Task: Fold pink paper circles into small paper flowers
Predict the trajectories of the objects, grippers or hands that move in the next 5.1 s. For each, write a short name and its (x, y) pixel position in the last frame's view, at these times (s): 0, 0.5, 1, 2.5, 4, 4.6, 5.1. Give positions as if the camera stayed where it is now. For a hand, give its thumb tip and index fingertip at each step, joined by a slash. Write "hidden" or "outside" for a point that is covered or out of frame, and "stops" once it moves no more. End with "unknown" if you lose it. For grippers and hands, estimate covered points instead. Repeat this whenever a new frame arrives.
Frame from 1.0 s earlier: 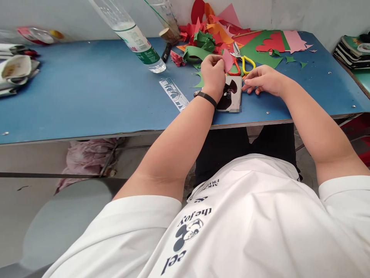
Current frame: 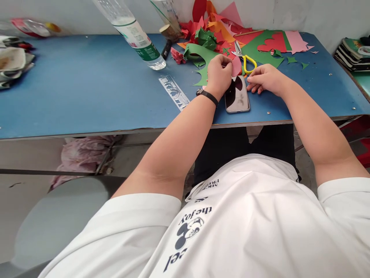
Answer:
pink paper circle: (236, 66) (243, 73) (246, 67) (247, 70) (232, 76) (241, 69) (243, 68)
smartphone: (236, 94) (238, 102) (238, 102) (238, 102) (224, 106) stops
left hand: (232, 61)/(232, 65) (246, 67)/(240, 72) (248, 54)/(242, 66) (249, 67)/(247, 58) (234, 77)/(229, 78) (244, 69)/(238, 70) (248, 66)/(242, 70)
right hand: (241, 82)/(248, 83) (246, 83)/(251, 83) (253, 73)/(251, 67) (243, 75)/(255, 74) (230, 97)/(244, 85) (240, 71)/(248, 68) (249, 69)/(250, 69)

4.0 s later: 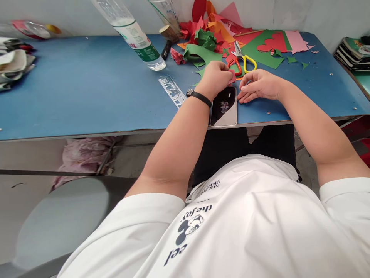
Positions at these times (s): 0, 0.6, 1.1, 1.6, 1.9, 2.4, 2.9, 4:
pink paper circle: (232, 76) (241, 70) (243, 69) (245, 69) (247, 71) (242, 72) (244, 68) (247, 76)
left hand: (234, 77)/(229, 78) (244, 70)/(238, 70) (248, 66)/(242, 70) (251, 69)/(240, 70) (254, 69)/(241, 71) (255, 75)/(242, 71) (252, 67)/(242, 74) (254, 72)/(246, 72)
right hand: (230, 97)/(244, 86) (240, 72)/(248, 68) (249, 70)/(250, 69) (251, 69)/(249, 68) (253, 69)/(249, 68) (250, 70)/(249, 68) (248, 73)/(247, 67) (248, 72)/(253, 62)

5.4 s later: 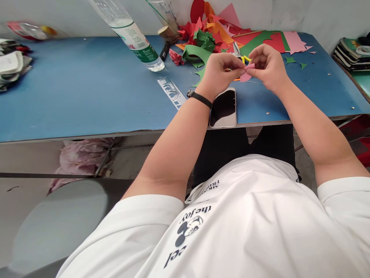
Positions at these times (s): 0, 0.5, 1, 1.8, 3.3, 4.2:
pink paper circle: (247, 73) (246, 76) (241, 73) (238, 68) (244, 68) (244, 61)
left hand: (255, 67)/(242, 70) (254, 69)/(242, 72) (244, 68)/(231, 67) (245, 64)/(231, 64) (247, 68)/(240, 59) (243, 53)/(237, 58)
right hand: (240, 72)/(251, 59) (248, 72)/(247, 62) (240, 69)/(248, 72) (227, 89)/(243, 84) (251, 68)/(249, 56) (243, 67)/(249, 67)

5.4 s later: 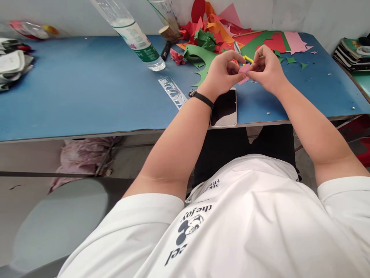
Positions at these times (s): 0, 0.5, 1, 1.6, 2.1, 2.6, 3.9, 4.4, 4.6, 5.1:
pink paper circle: (244, 73) (245, 73) (234, 63) (223, 66) (227, 68) (230, 51) (237, 51) (237, 55) stops
smartphone: (224, 107) (224, 107) (224, 107) (224, 107) (233, 106) (241, 106) stops
left hand: (207, 16)/(208, 39) (245, 72)/(242, 59) (230, 68)/(230, 56) (228, 56)/(216, 61) (231, 64)/(220, 65) (230, 48)/(226, 45) (244, 55)/(234, 56) (241, 41)/(233, 58) (245, 52)/(234, 59) (240, 48)/(231, 48)
right hand: (246, 76)/(257, 63) (249, 69)/(257, 56) (241, 64)/(249, 68) (234, 69)/(233, 74) (231, 80)/(240, 76) (236, 70)/(252, 66) (228, 50)/(242, 57) (227, 52)/(243, 62) (233, 48)/(243, 62) (232, 57)/(240, 57)

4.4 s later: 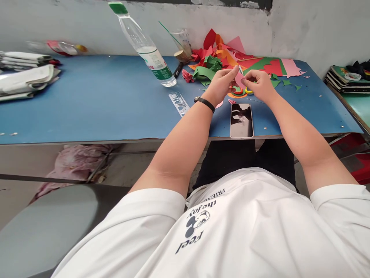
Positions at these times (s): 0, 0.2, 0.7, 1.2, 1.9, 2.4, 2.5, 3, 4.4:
left hand: (244, 67)/(236, 79) (247, 75)/(237, 80) (242, 72)/(235, 71) (242, 74)/(236, 69) (245, 78)/(236, 71) (245, 76)/(234, 78) (246, 76)/(234, 77) (246, 77)/(237, 74) (250, 85)/(240, 80)
right hand: (231, 76)/(245, 83) (237, 73)/(245, 82) (235, 79)/(242, 79) (231, 80)/(244, 81) (229, 79)/(245, 80) (236, 79)/(245, 79) (234, 79)/(248, 75) stops

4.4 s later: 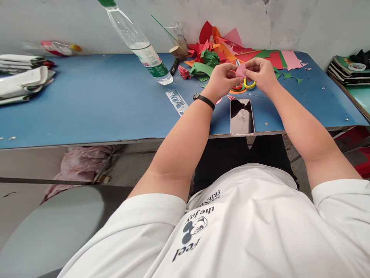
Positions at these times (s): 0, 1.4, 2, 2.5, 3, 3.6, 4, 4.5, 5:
left hand: (249, 79)/(238, 74) (251, 65)/(234, 72) (242, 70)/(238, 68) (242, 68)/(233, 66) (244, 63)/(232, 66) (247, 72)/(236, 72) (248, 74)/(238, 74) (249, 72)/(240, 70) (246, 62)/(234, 64)
right hand: (235, 74)/(245, 69) (237, 72)/(245, 69) (246, 69)/(244, 69) (236, 70)/(248, 71) (238, 63)/(248, 63) (230, 65)/(245, 70) (229, 66)/(243, 71) (228, 58)/(244, 68) (234, 72)/(244, 71)

